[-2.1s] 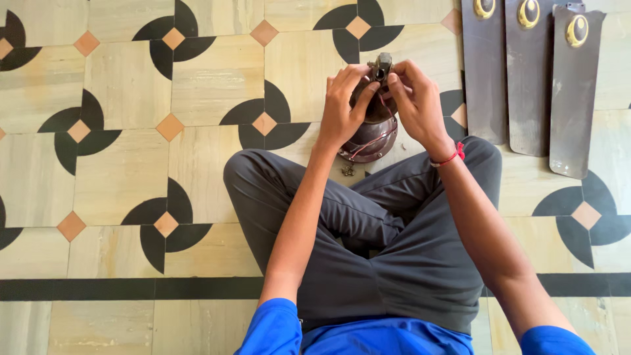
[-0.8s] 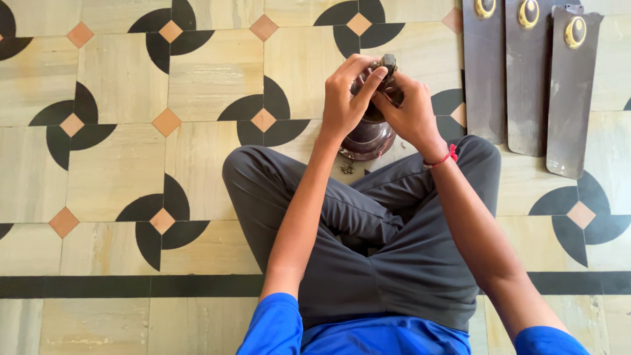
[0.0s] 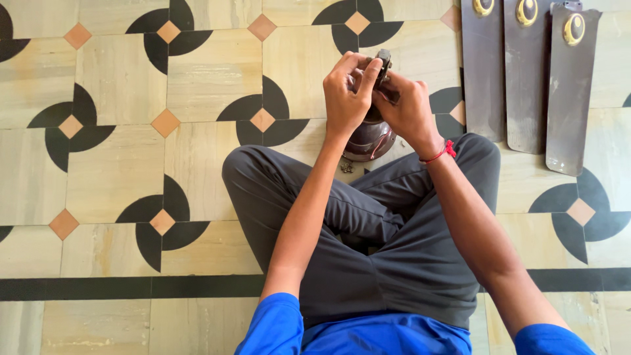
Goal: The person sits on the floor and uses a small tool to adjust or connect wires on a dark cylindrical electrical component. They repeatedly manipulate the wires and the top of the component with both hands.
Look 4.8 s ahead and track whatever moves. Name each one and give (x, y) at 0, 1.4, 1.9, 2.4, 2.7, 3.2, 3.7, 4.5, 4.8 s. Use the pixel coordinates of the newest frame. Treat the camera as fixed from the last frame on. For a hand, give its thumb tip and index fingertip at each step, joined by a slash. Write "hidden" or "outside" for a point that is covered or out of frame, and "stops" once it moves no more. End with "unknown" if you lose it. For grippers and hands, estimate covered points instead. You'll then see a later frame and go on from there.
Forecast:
left hand: (379, 61)/(375, 69) (373, 66)/(376, 61) (370, 65)/(372, 58) (372, 67)/(373, 66) (369, 62)/(370, 69) (371, 78)/(379, 60) (374, 72)/(378, 61) (373, 61)/(368, 74) (373, 61)/(373, 63)

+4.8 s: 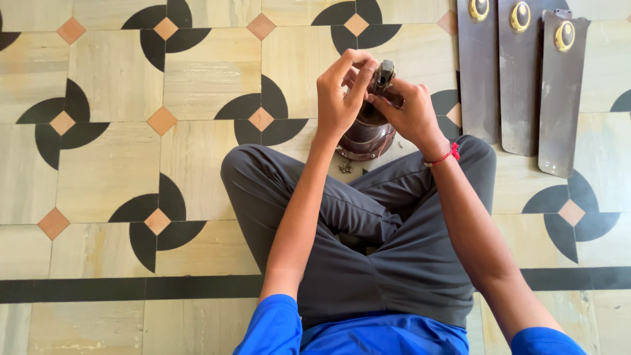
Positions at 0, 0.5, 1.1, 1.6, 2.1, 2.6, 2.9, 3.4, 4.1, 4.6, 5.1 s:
long metal bolt: (381, 69) (381, 69) (381, 69) (381, 69) (381, 69) (381, 66) (384, 66) (386, 66) (392, 54) stops
small metal nut: hidden (376, 71) hidden hidden (374, 68) (374, 66) (372, 66) (372, 65) (367, 90) (371, 127) (374, 156)
left hand: (373, 62)/(373, 65) (370, 76)/(376, 66) (370, 66)/(370, 68) (371, 65)/(370, 73) (369, 72)/(371, 61) (372, 70)/(375, 63) (370, 68)/(372, 60) (369, 69)/(373, 61) (364, 91)/(369, 89) (363, 144)/(368, 140) (372, 158)/(366, 162)
right hand: (370, 99)/(377, 90) (375, 98)/(381, 90) (372, 98)/(380, 91) (371, 96)/(376, 86) (372, 97)/(377, 86) (373, 93)/(398, 54) (389, 76)/(404, 61) (390, 76)/(404, 60) (396, 95)/(420, 71) (400, 130)/(411, 125) (378, 159)/(383, 147)

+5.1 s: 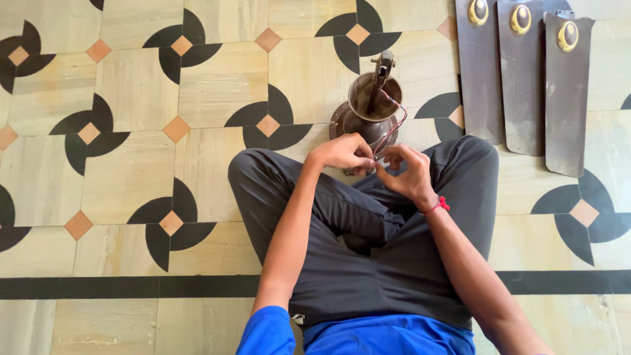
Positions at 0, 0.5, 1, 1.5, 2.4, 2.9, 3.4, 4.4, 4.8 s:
small metal nut: (376, 162) (381, 155) hidden hidden hidden hidden hidden hidden (394, 162)
left hand: (374, 165)/(369, 169) (378, 155)/(370, 163) (355, 132)/(352, 129) (344, 111)/(342, 111) (340, 101)/(340, 102) (358, 89)/(349, 66) (397, 76)/(398, 66) (387, 82)/(387, 70) (387, 86)/(387, 74)
right hand: (379, 165)/(384, 152) (379, 162)/(380, 153) (398, 160)/(400, 156) (392, 161)/(394, 159) (394, 158)/(395, 157) (390, 155)/(398, 154) (392, 156)/(398, 155) (396, 154)/(399, 152) (424, 107)/(414, 124)

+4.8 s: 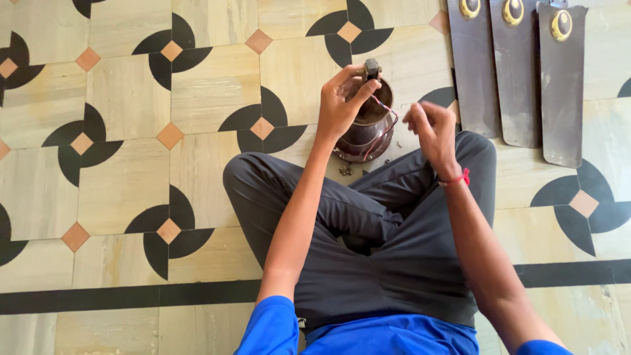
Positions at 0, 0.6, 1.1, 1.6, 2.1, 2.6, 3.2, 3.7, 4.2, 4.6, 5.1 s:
left hand: (376, 84)/(375, 73) (370, 81)/(357, 47) (370, 83)/(357, 49) stops
right hand: (414, 104)/(406, 121) (382, 59)/(381, 64) (383, 67)/(383, 66) (385, 75)/(388, 62) (389, 73)/(390, 65) (387, 74)/(389, 66) (388, 74)/(390, 62) (387, 79)/(392, 64) (393, 69)/(391, 70) (392, 69)/(389, 67) (390, 73)/(389, 64)

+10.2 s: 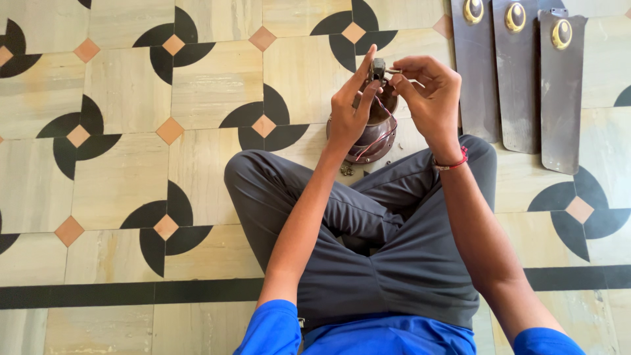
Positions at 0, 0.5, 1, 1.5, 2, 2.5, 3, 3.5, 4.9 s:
right hand: (394, 78)/(396, 65) (399, 68)/(390, 71) (394, 71)/(389, 78) (392, 74)/(391, 72) (388, 79)/(386, 69) (393, 75)/(389, 68) (395, 76)/(396, 68) (399, 70)/(392, 83) (399, 77)/(395, 71)

